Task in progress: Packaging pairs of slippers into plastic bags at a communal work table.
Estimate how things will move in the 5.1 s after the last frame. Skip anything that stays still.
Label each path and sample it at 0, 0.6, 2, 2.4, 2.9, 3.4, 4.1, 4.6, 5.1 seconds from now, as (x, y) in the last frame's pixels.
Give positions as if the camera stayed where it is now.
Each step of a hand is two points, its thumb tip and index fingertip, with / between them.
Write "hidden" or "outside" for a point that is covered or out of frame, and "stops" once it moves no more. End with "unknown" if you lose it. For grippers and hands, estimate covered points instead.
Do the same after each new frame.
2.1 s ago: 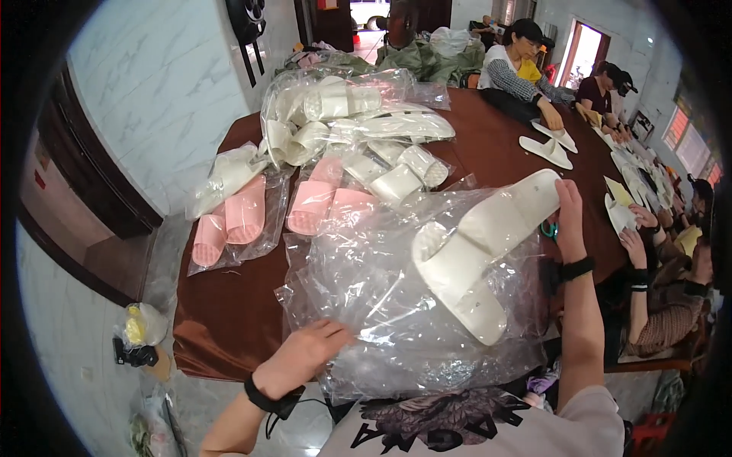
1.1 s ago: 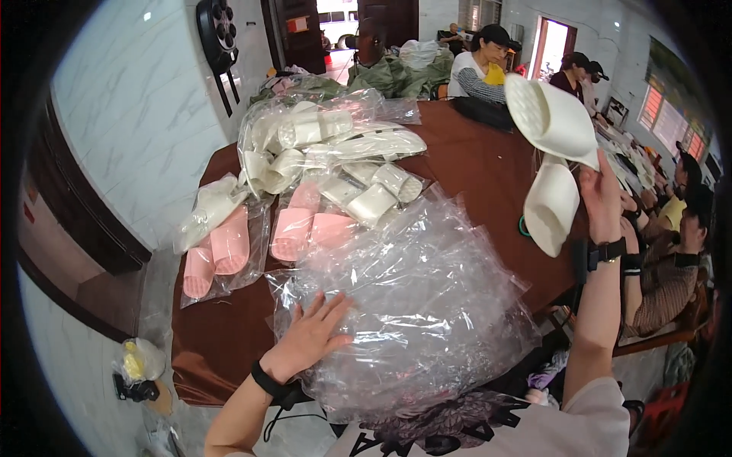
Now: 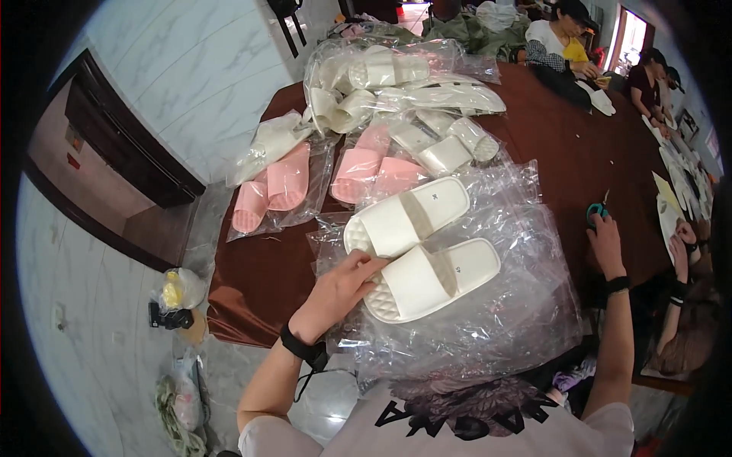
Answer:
white slipper: (406, 217) (403, 221) (407, 219) (408, 220) (407, 224) (407, 224) (407, 224) (399, 230) (389, 216)
white slipper: (432, 280) (432, 280) (432, 280) (432, 280) (432, 280) (432, 280) (428, 279) (436, 264) (493, 248)
teal-handled scissors: (598, 211) (592, 216) (432, 275) (441, 276) (530, 222) (573, 217) stops
left hand: (375, 286)/(385, 264) (362, 265)/(355, 259) (375, 254)/(371, 247) (366, 255)/(362, 249) (211, 226)/(217, 222) (173, 265)/(175, 265) (217, 246)/(207, 238) (355, 249)/(346, 227) (340, 217)/(339, 199)
right hand: (593, 231)/(595, 216) (595, 230)/(600, 213) (451, 290)/(441, 256) (456, 283)/(444, 257) (539, 228)/(520, 194) (577, 208)/(577, 191) (475, 260)/(469, 242) (460, 290)/(458, 277) (521, 294)/(528, 269)

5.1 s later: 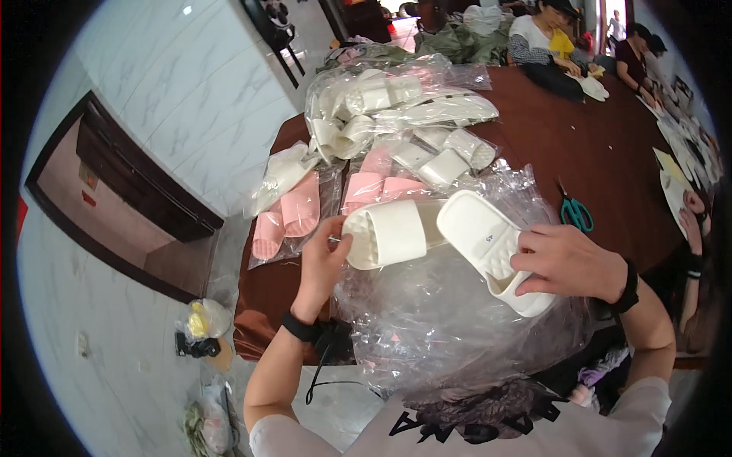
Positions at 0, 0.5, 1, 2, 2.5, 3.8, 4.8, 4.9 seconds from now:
white slipper: (395, 233) (413, 261) (557, 178) (604, 89) stops
white slipper: (494, 251) (491, 296) (566, 117) (588, 118) stops
pair of pink slippers: (287, 216) (287, 216) (287, 216) (287, 216) (287, 216) (282, 264) (286, 268) (286, 268)
stack of clear plastic bags: (457, 291) (457, 291) (471, 286) (449, 236) (459, 246) stops
clear plastic bag: (295, 219) (295, 219) (295, 219) (295, 219) (295, 219) (288, 269) (293, 279) (293, 279)
left hand: (349, 238)/(347, 222) (367, 225)/(379, 214) (359, 269)/(359, 247) (358, 264)/(342, 228) (361, 257)/(350, 235) (248, 323)/(244, 312) (248, 305)/(253, 295) (247, 307)/(251, 296)
right hand: (524, 292)/(526, 267) (514, 321)/(508, 298) (587, 167)/(591, 149) (534, 221)/(539, 181) (481, 290)/(467, 253) (481, 287)/(468, 255) (485, 282)/(472, 250) (485, 282)/(472, 251)

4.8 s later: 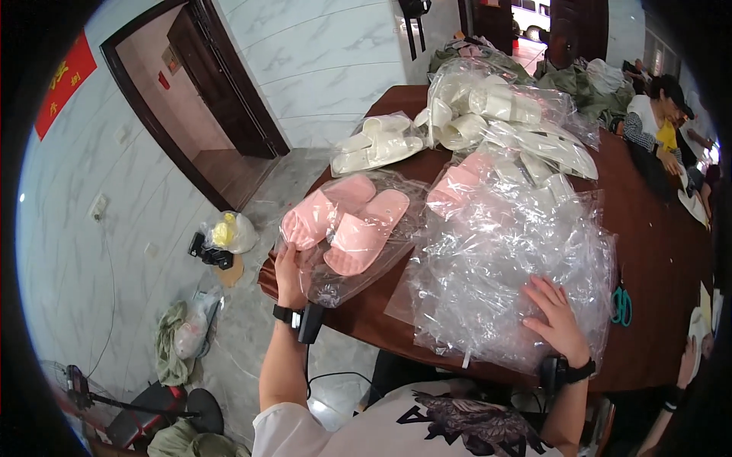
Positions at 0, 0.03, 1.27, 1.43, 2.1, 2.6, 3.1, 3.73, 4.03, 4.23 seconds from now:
pair of pink slippers: (345, 223) (345, 223) (504, 258) (516, 274) (506, 244) (503, 262) (496, 257) (580, 208) (677, 260) (694, 268)
clear plastic bag: (349, 236) (349, 237) (502, 264) (509, 274) (422, 167) (340, 141) (343, 190) (362, 193) (357, 190) (349, 194)
left hand: (293, 242)/(302, 234) (291, 243)/(300, 234) (490, 312)/(524, 286) (517, 337)/(556, 318) (364, 95)/(365, 74) (338, 218)/(344, 202) (354, 244)/(366, 239) (375, 254)/(385, 251) (368, 253)/(377, 251) (366, 254)/(373, 248)
right hand: (526, 325)/(528, 291) (525, 325)/(528, 291) (521, 324)/(526, 289) (528, 323)/(531, 291) (529, 311)/(534, 283) (532, 324)/(535, 293) (516, 296)/(505, 268) (603, 241)/(588, 222) (665, 287)/(676, 274) (687, 281)/(687, 273)

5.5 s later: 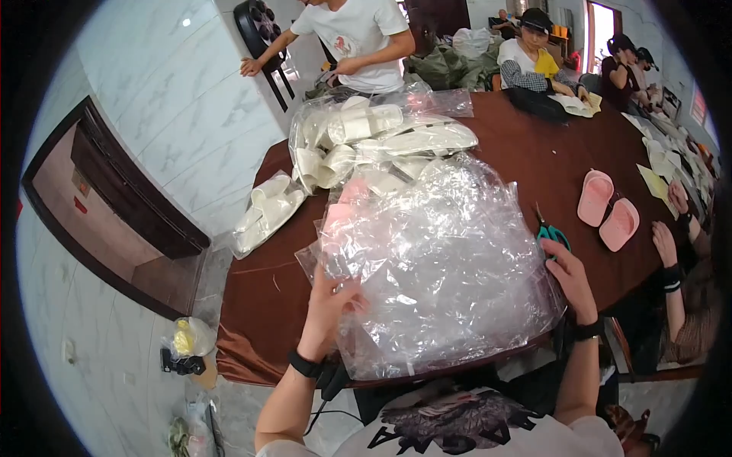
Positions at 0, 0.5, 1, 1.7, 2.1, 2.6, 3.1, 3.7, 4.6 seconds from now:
pair of white slippers: (268, 211) (268, 211) (268, 211) (268, 211) (268, 216) (275, 261) (278, 255) (220, 231) (435, 262)
clear plastic bag: (435, 260) (439, 280) (439, 280) hidden hidden hidden hidden hidden hidden
clear plastic bag: (264, 213) (264, 213) (264, 213) (264, 213) (260, 223) (272, 249) (275, 244) (225, 220) (433, 252)
left hand: (357, 288)/(336, 256) (364, 306)/(346, 263) (385, 340)/(385, 294) (290, 234)/(281, 214) (293, 230)/(291, 217) (241, 297)/(234, 293) (252, 289)/(246, 283) (186, 272)/(195, 256) (364, 283)/(352, 245)
right hand: (549, 265)/(544, 243) (547, 274)/(541, 251) (439, 332)/(401, 292) (465, 344)/(452, 301) stops

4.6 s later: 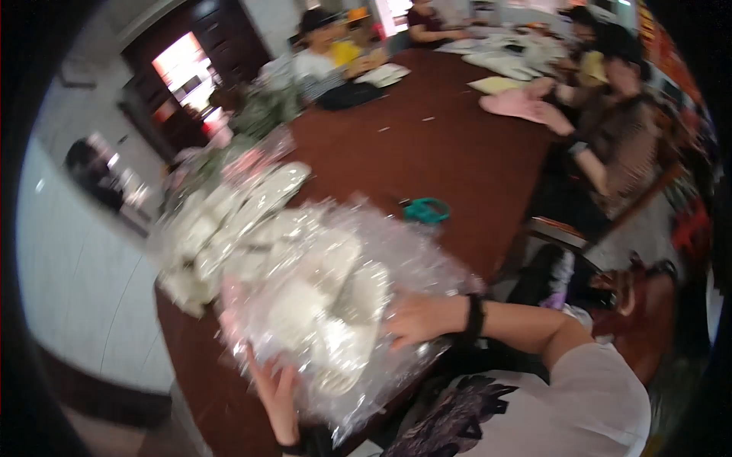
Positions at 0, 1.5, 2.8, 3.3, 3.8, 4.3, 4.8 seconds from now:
pair of white slippers: (328, 308) (322, 322) (315, 317) (335, 289) (417, 144) (439, 144) (439, 144)
clear plastic bag: (320, 303) (319, 317) (321, 316) (317, 328) (326, 324) (318, 338) (332, 340)
left hand: (285, 370)/(253, 346) (300, 374)/(276, 349) (283, 366)/(261, 350) (260, 384)/(238, 362) (258, 388)/(230, 367) (269, 388)/(250, 364) (307, 397)/(289, 373)
right hand: (394, 350)/(393, 335) (336, 274)/(335, 245) (321, 283)/(333, 249) (340, 232)/(346, 220) (463, 110)/(465, 109) (352, 333)/(312, 310) (355, 333)/(319, 310)

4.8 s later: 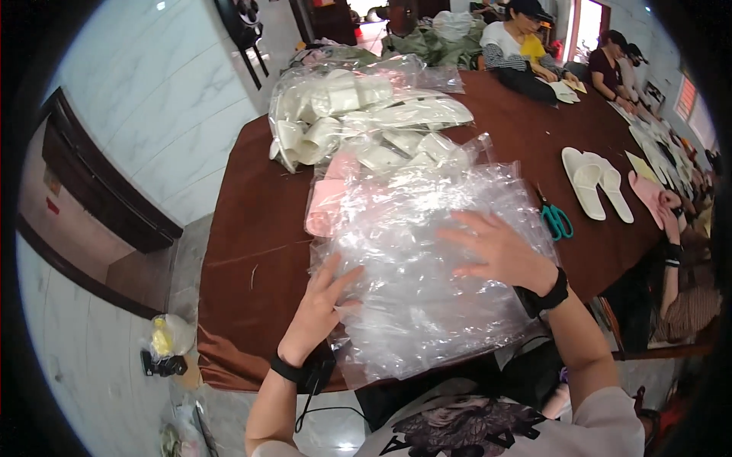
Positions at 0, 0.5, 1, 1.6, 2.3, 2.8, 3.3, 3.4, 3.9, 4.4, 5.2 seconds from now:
pair of pink slippers: (333, 197) (340, 186) (241, 123) (429, 255) (417, 257) (421, 257) (427, 256) (428, 252) (460, 227) (591, 165) (562, 158)
clear plastic bag: (333, 194) (337, 189) (245, 127) (425, 254) (415, 259) (422, 258) (428, 256) (428, 252) (424, 253) (432, 257) (424, 260)
left hand: (360, 305)/(363, 272) (318, 214)/(315, 215) (169, 147)/(179, 139) (349, 247)/(330, 214) (385, 307)/(362, 241) (386, 304)/(364, 237) (390, 300)/(365, 235) (391, 300)/(366, 235) (390, 300)/(369, 243) (385, 301)/(365, 245) (377, 297)/(367, 249)
right hand: (458, 278)/(442, 235) (444, 285)/(426, 249) (440, 286)/(423, 250) (465, 270)/(453, 232) (560, 178)/(557, 177) (502, 197)/(500, 203) (485, 218)/(478, 213) (479, 205)/(472, 203) (498, 184)/(490, 180) (634, 177)/(629, 179) (441, 300)/(420, 253)

